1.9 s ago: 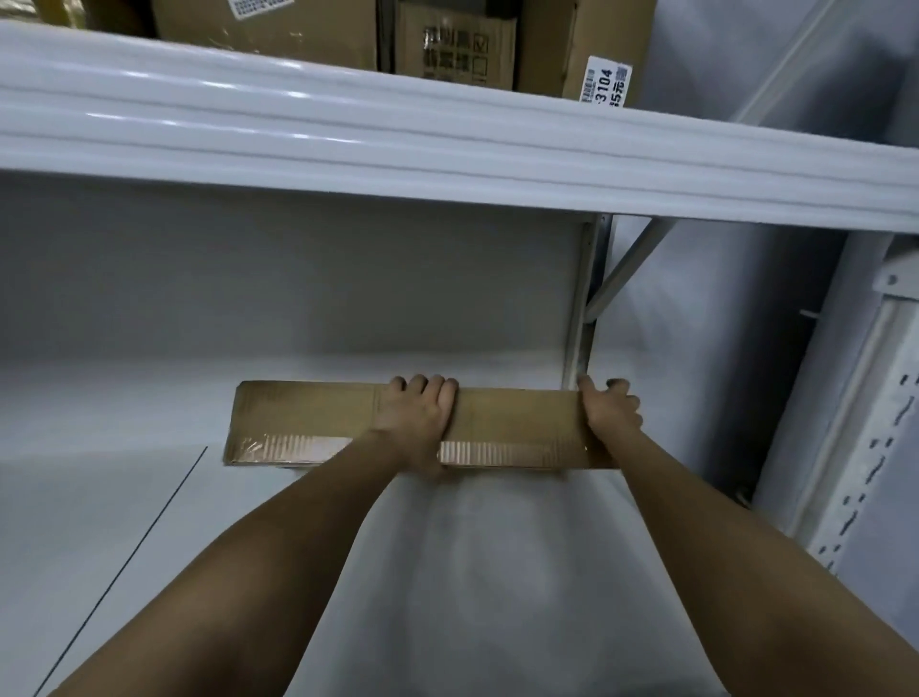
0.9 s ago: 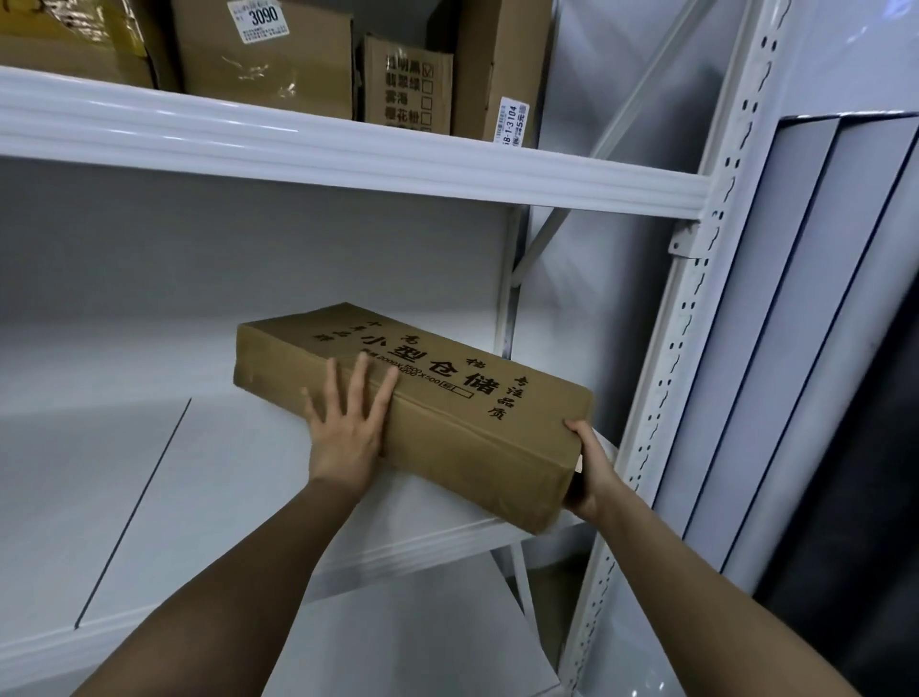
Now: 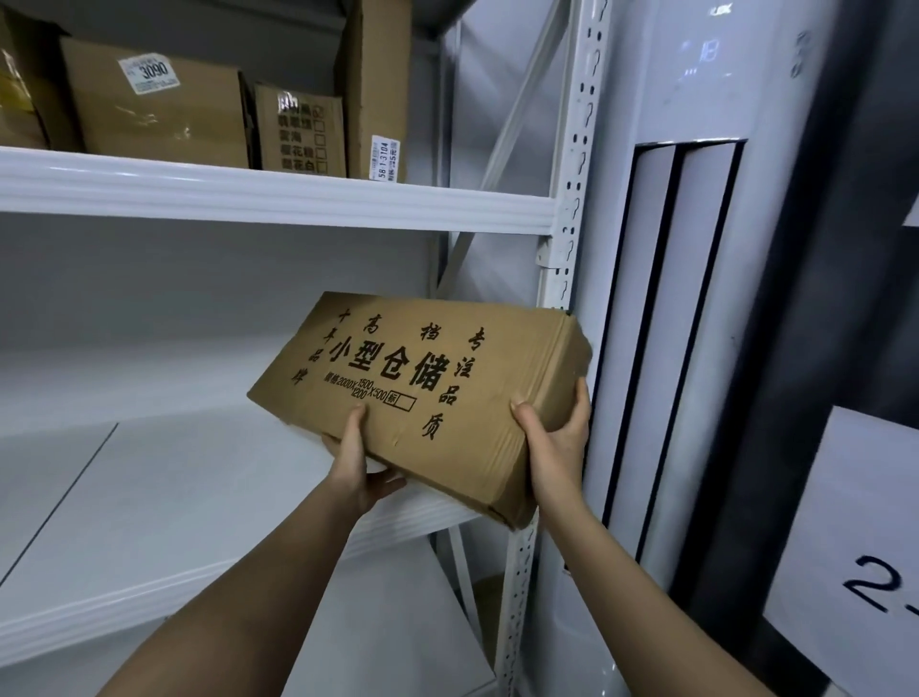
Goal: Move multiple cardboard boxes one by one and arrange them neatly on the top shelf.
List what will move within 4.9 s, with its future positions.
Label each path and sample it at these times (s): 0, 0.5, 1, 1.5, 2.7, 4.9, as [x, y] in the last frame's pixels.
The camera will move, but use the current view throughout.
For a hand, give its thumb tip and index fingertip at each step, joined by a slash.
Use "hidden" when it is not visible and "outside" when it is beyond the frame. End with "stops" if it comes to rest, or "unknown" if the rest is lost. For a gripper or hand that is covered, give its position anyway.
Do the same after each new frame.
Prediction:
long cardboard box with large Chinese lettering: [424, 395] [486, 392] [560, 357] [707, 301] outside [464, 96]
left hand: [373, 406]/[362, 426] [423, 422]/[423, 439] [487, 396]/[496, 426] [575, 348]/[606, 406] outside/[613, 79] [402, 164]/[360, 130]
right hand: [514, 396]/[580, 372] [567, 400]/[669, 367] [612, 368]/[820, 274] [839, 321]/outside unknown

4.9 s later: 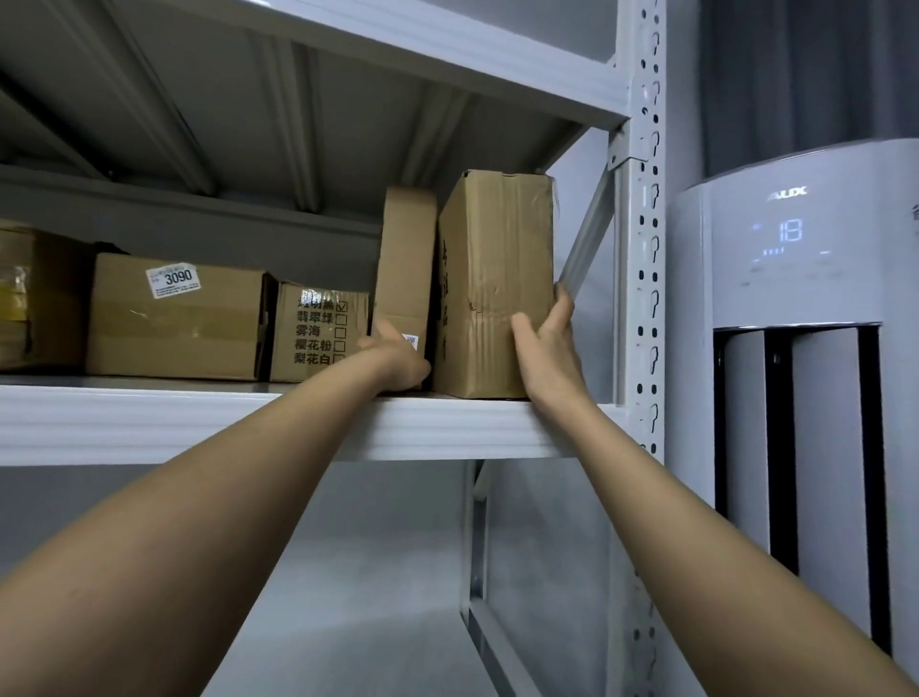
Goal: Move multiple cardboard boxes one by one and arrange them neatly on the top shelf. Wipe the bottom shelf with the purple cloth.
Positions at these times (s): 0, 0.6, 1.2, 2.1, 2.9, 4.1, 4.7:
left hand: [416, 361]/[372, 325] [412, 371]/[377, 332] [429, 370]/[399, 376] [228, 673]/[223, 564] outside outside outside
right hand: [523, 312]/[561, 276] [521, 337]/[568, 296] [496, 407]/[546, 365] [329, 640]/[386, 561] outside outside outside

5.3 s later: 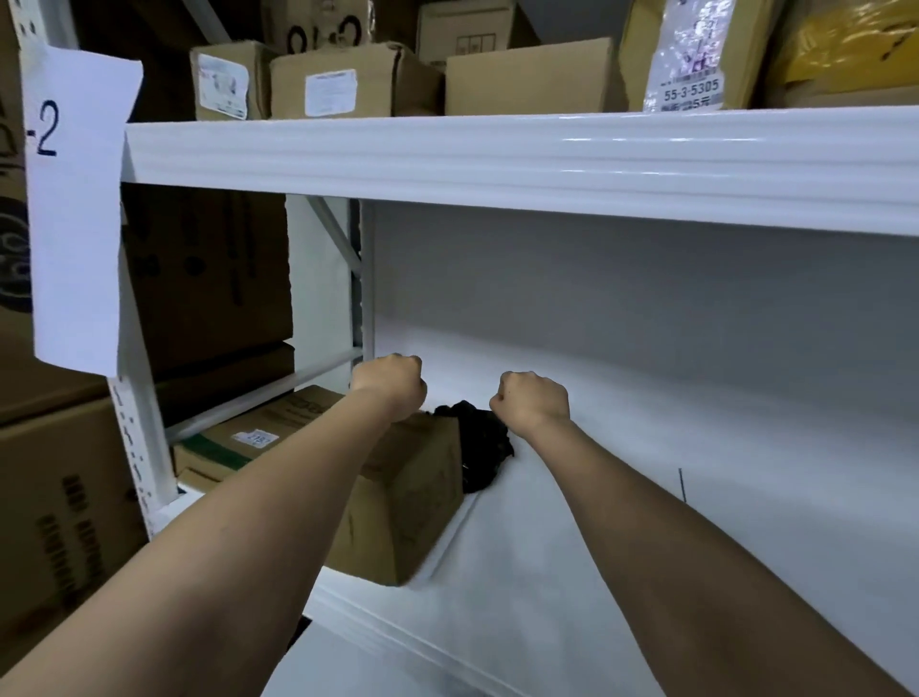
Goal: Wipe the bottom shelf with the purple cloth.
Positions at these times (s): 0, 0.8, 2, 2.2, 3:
purple cloth: [380, 392] [380, 392] [380, 392] [380, 392] [357, 385]
left hand: [408, 372]/[406, 371] [363, 393]/[355, 383] [354, 421]/[369, 408] [353, 424]/[368, 410] [352, 416]/[365, 405]
right hand: [512, 394]/[509, 394] [431, 370]/[432, 376] [379, 390]/[397, 398] [375, 384]/[399, 395] [372, 393]/[382, 403]

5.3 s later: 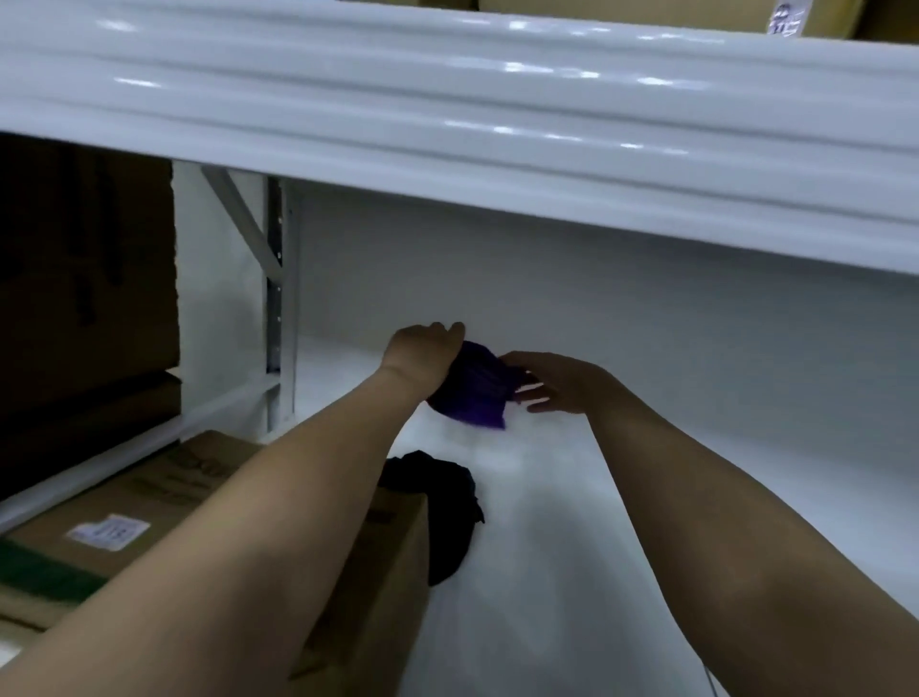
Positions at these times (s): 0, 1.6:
purple cloth: [474, 385] [541, 466]
left hand: [440, 351]/[446, 325] [522, 418]/[528, 426]
right hand: [496, 364]/[493, 374] [517, 444]/[512, 438]

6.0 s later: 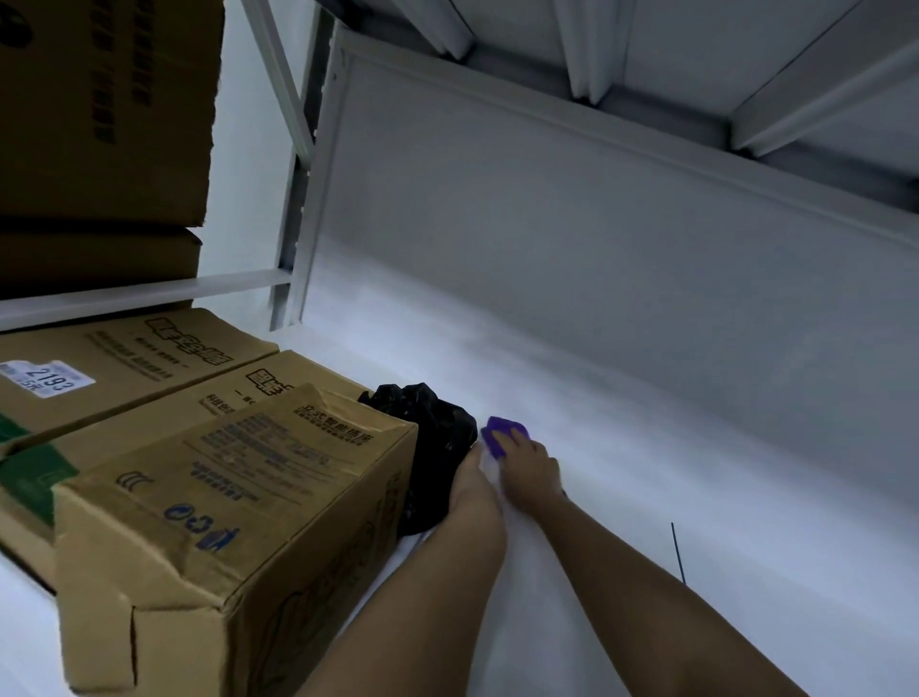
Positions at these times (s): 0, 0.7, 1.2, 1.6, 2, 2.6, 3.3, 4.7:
purple cloth: [504, 435] [498, 449] [556, 465] [685, 529] [603, 487] [601, 498] [653, 547] [542, 479]
crumpled black plastic bag: [434, 448] [434, 448] [434, 448] [434, 448] [434, 448] [434, 448] [434, 448] [409, 412]
left hand: [463, 434]/[457, 396] [495, 509]/[507, 477] [496, 523]/[499, 501] [506, 526]/[511, 501] [505, 522]/[511, 500] [510, 522]/[517, 496] [491, 496]/[492, 454] [445, 450]/[457, 408]
right hand: [500, 453]/[495, 420] [508, 474]/[495, 442] [562, 485]/[553, 454] [672, 553]/[677, 530] [601, 507]/[600, 478] [597, 517]/[596, 487] [646, 572]/[649, 541] [532, 504]/[538, 471]

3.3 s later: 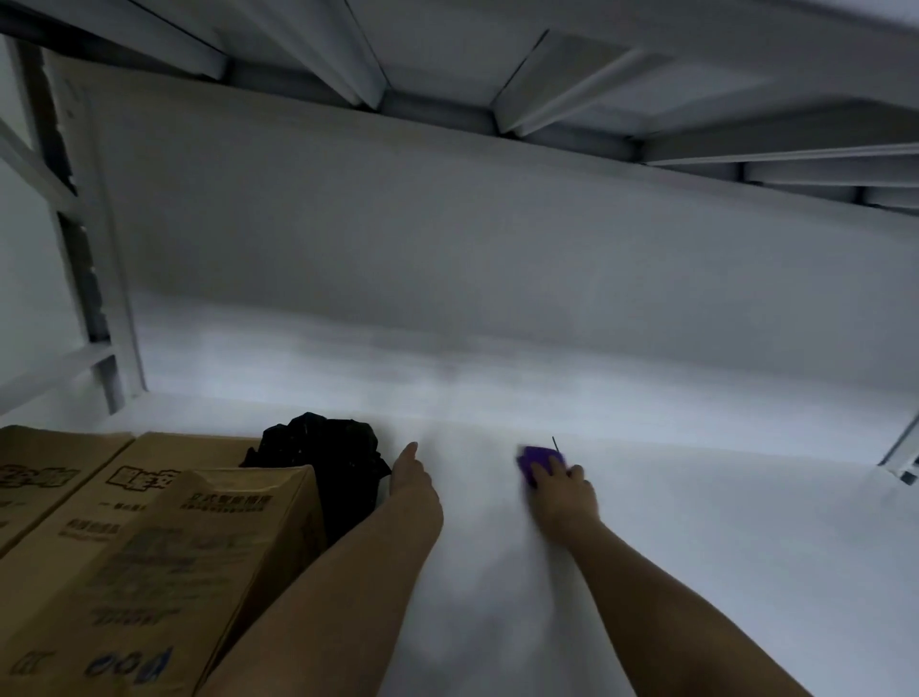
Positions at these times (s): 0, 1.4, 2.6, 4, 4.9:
purple cloth: [540, 464] [443, 448] [384, 459] [391, 481] [503, 485]
crumpled black plastic bag: [332, 463] [303, 446] [295, 450] [291, 449] [322, 459]
left hand: [404, 483]/[394, 447] [349, 464]/[349, 421] [346, 472]/[350, 447] [346, 478]/[349, 449] [407, 473]/[416, 444]
right hand: [540, 485]/[537, 460] [441, 473]/[438, 443] [384, 484]/[366, 479] [396, 506]/[368, 481] [500, 508]/[493, 475]

